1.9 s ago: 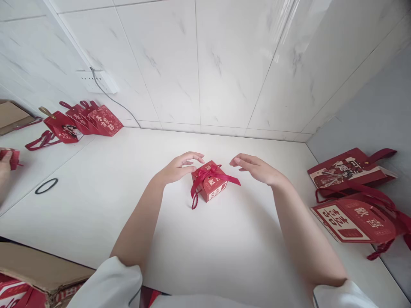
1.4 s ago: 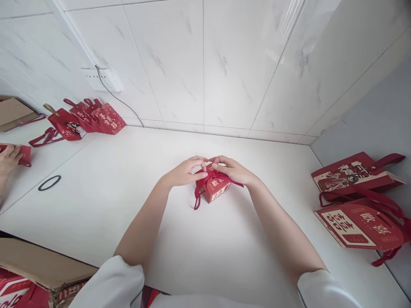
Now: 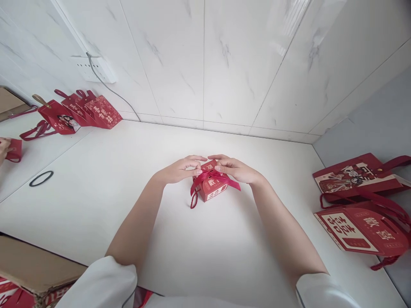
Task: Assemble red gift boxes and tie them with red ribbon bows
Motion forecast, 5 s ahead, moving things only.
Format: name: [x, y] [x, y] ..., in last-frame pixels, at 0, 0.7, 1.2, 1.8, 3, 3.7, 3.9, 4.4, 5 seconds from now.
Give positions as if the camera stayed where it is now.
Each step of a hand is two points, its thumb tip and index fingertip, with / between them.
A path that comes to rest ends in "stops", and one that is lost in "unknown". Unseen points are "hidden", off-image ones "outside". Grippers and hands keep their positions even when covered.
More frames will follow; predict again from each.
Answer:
left hand: [203, 170]/[200, 178] [201, 172]/[196, 179] [201, 156]/[207, 169] [202, 163]/[205, 176] [204, 164]/[203, 169] [207, 171]/[207, 173] [204, 167]/[208, 173] [204, 165]/[209, 170] [207, 174]/[206, 175]
right hand: [216, 166]/[212, 173] [224, 169]/[228, 179] [223, 155]/[215, 169] [228, 157]/[231, 181] [200, 195]/[193, 199] [202, 196]/[199, 199] [203, 182]/[201, 187] [210, 178]/[208, 180] [209, 193]/[196, 193]

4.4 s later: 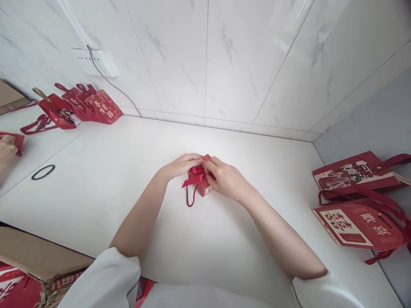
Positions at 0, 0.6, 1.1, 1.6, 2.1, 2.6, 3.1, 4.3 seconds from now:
left hand: [205, 160]/[210, 166] [208, 170]/[206, 170] [207, 171]/[206, 171] [208, 168]/[206, 169] [208, 163]/[206, 170] [207, 162]/[206, 168] [207, 168]/[205, 169] [199, 158]/[197, 159]
right hand: [210, 173]/[208, 176] [209, 188]/[197, 188] [200, 198]/[202, 206] [219, 213]/[222, 220] [221, 177]/[213, 182] [213, 192]/[203, 195] [209, 211]/[200, 200] [220, 154]/[216, 162]

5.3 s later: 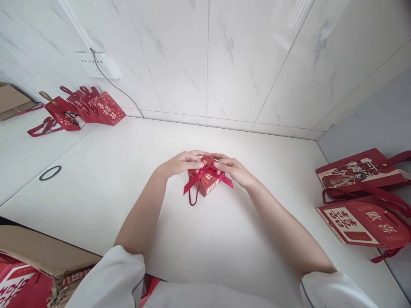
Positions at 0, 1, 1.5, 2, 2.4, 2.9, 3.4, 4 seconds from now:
small red gift box with ribbon bow: [207, 175] [213, 181] [214, 185] [214, 185] [216, 185] [211, 182] [214, 180] [215, 179]
left hand: [206, 165]/[199, 174] [209, 167]/[201, 173] [214, 174]/[200, 180] [214, 179]/[210, 185] [213, 175]/[210, 181] [215, 169]/[206, 179] [212, 163]/[208, 172] [213, 160]/[213, 168]
right hand: [215, 163]/[217, 174] [228, 159]/[230, 176] [221, 176]/[231, 186] [220, 177]/[220, 183] [222, 173]/[224, 181] [217, 195]/[213, 203] [207, 216]/[201, 200] [203, 210]/[201, 196]

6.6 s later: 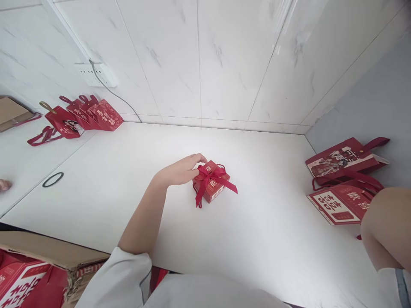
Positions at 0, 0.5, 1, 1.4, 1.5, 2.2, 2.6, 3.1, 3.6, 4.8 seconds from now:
small red gift box with ribbon bow: [211, 181] [212, 183] [212, 183] [211, 181] [211, 181] [211, 179] [211, 172] [209, 169] [209, 168] [208, 164]
left hand: [199, 172]/[208, 166] [215, 166]/[217, 168] [210, 168]/[217, 165] [195, 187]/[200, 184] [197, 189]/[199, 182] [207, 183]/[208, 169] [205, 173]/[205, 158] [205, 176]/[199, 158] [207, 176]/[198, 157] [210, 178]/[194, 155]

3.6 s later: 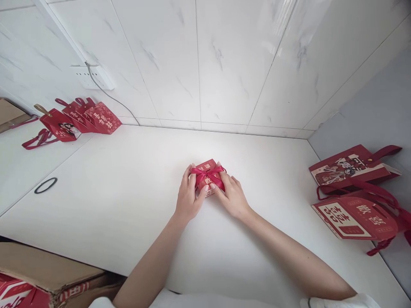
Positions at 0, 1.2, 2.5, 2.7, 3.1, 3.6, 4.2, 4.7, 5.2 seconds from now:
left hand: [206, 186]/[196, 165] [210, 187]/[192, 164] [207, 185]/[195, 165] [207, 186]/[193, 165] [208, 187]/[190, 164] [200, 180]/[192, 164] [195, 179]/[193, 174] [195, 180]/[196, 188] [194, 180]/[195, 188]
right hand: [213, 185]/[214, 173] [214, 182]/[216, 164] unknown

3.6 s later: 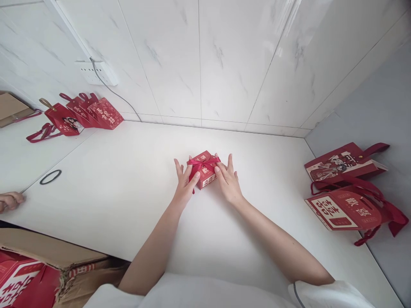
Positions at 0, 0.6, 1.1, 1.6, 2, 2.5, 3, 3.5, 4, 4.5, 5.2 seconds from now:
left hand: [199, 172]/[191, 158] [194, 171]/[192, 168] [194, 173]/[195, 181] [193, 173]/[194, 180] [194, 175]/[192, 183] [193, 175]/[193, 182] [191, 176]/[193, 182] [184, 171]/[186, 183] [205, 158]/[203, 160] [209, 164]/[209, 167] [195, 157]/[200, 152]
right hand: [217, 169]/[214, 157] [221, 169]/[215, 169] [207, 165]/[204, 163] [210, 167]/[207, 165] [209, 168]/[207, 167] [207, 169]/[205, 168] [207, 170]/[207, 168] [214, 155]/[213, 149] [220, 154]/[219, 161] [212, 153]/[213, 163] [228, 138]/[226, 144]

